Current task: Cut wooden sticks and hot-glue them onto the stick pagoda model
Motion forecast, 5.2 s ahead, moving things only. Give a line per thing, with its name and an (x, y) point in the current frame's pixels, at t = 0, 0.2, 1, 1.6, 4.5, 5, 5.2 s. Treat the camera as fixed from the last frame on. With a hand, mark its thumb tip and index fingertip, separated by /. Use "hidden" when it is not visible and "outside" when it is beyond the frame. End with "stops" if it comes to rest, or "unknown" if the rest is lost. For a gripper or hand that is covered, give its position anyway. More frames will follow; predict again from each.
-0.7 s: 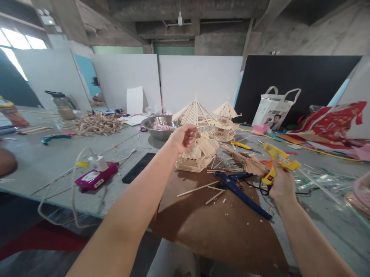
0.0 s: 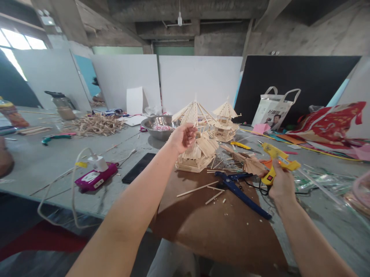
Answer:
left hand: (194, 126)/(195, 130) (196, 128)/(195, 130) (201, 137)/(198, 142) (212, 178)/(210, 180) unknown

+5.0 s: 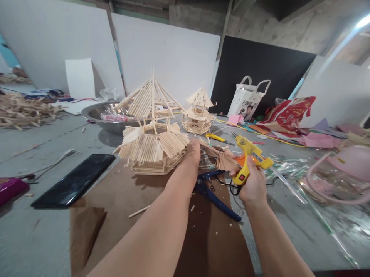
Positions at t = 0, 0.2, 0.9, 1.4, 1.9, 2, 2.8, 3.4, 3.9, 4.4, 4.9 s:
yellow hot glue gun: (250, 153) (250, 153) (247, 156) (243, 160) stops
short wooden stick: hidden hidden (211, 145) (162, 144) (150, 120) (151, 118) (152, 115) (152, 113) stops
right hand: (252, 157)/(243, 158) (252, 156)/(242, 158) (244, 160)/(242, 161) (238, 163)/(237, 162) stops

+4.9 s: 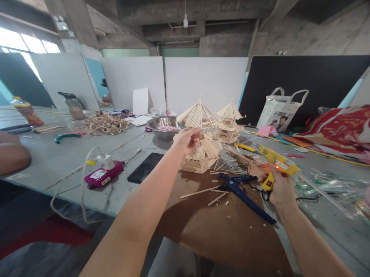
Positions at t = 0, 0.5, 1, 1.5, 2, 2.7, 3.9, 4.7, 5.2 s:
yellow hot glue gun: (277, 162) (277, 162) (278, 162) (278, 162) (278, 162) (259, 167) (244, 174) stops
short wooden stick: (201, 121) (201, 121) (201, 121) (200, 121) (200, 121) (217, 161) (217, 168) stops
left hand: (201, 129)/(198, 132) (201, 128)/(198, 131) (201, 128)/(198, 131) (197, 126)/(200, 129) (202, 130)/(198, 134) (214, 171)/(214, 172) stops
right hand: (271, 165)/(270, 166) (271, 164)/(271, 166) (273, 164)/(270, 166) (272, 164)/(270, 166) (273, 163)/(271, 166) (254, 174)/(251, 173) (241, 181)/(242, 186) (241, 181)/(242, 185) (243, 180)/(245, 186)

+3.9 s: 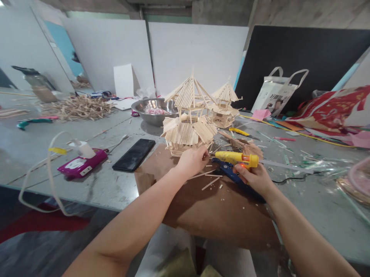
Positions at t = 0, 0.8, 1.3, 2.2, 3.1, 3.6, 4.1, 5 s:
yellow hot glue gun: (238, 158) (239, 158) (240, 157) (239, 158) (247, 155) stops
short wooden stick: (210, 154) (211, 155) (212, 153) (210, 155) (193, 110) (192, 101) stops
left hand: (206, 158)/(205, 158) (206, 157)/(205, 157) (205, 158)/(205, 158) (206, 158)/(206, 159) (196, 116)/(190, 122) (193, 111)/(188, 115) (193, 110)/(186, 114) (192, 109)/(188, 112)
right hand: (235, 166)/(236, 171) (235, 166)/(235, 169) (236, 165)/(238, 170) (235, 166)/(235, 169) (242, 161)/(241, 169) stops

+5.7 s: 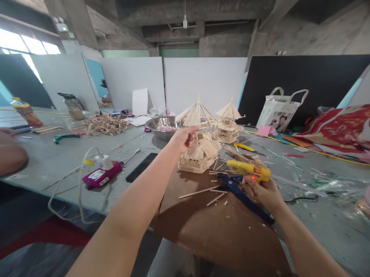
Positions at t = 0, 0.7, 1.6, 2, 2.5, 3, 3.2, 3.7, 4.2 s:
long wooden stick: (199, 192) (199, 192) (199, 192) (208, 191) (197, 167) (179, 126) (183, 122) stops
left hand: (199, 129)/(196, 131) (197, 130)/(198, 132) (203, 188)/(203, 189) (198, 193)/(201, 192) (190, 173)/(192, 174) (176, 133)/(179, 131) (178, 131)/(181, 128) stops
right hand: (245, 177)/(245, 183) (245, 177)/(245, 183) (247, 175)/(246, 182) (249, 174)/(248, 180) (249, 174)/(248, 178) stops

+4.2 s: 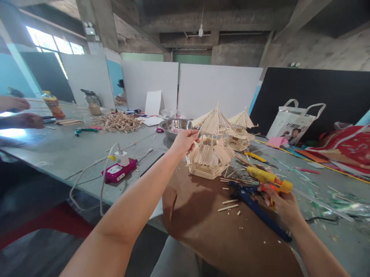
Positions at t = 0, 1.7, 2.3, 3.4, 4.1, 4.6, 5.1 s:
yellow hot glue gun: (271, 180) (271, 180) (289, 172) (293, 182) stops
blue cutting pliers: (254, 204) (254, 204) (254, 204) (254, 204) (259, 177) (275, 172) (284, 172)
long wooden stick: (204, 125) (205, 125) (220, 150) (239, 168) (236, 165) (240, 169) (238, 168)
left hand: (200, 134)/(201, 133) (200, 133)/(201, 141) (218, 156)/(218, 163) (235, 173)/(233, 182) (232, 171)/(231, 179) (235, 174)/(233, 182) (236, 174)/(233, 182)
right hand: (265, 186)/(263, 185) (265, 186)/(263, 185) (279, 177)/(278, 186) (265, 183)/(270, 191) (259, 188)/(263, 187) (272, 184)/(280, 197) (277, 184)/(267, 175)

